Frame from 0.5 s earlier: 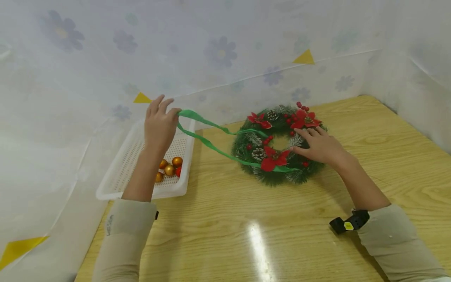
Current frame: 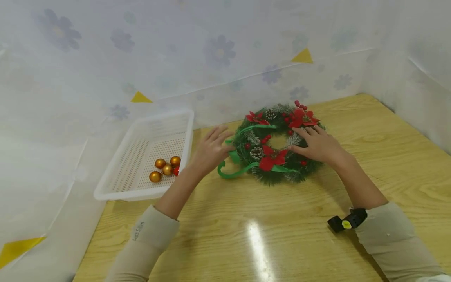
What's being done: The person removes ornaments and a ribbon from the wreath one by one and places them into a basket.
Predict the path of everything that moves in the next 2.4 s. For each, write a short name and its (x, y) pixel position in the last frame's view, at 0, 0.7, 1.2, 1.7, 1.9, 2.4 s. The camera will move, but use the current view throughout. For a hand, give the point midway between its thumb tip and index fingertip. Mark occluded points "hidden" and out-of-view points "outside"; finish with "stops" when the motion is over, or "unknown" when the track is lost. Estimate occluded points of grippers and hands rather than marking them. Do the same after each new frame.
green ribbon: (233, 158) (244, 167) (240, 167) (241, 168) (245, 167) (235, 152)
left hand: (234, 150) (246, 157) (237, 151) (242, 165) (243, 164) (228, 145)

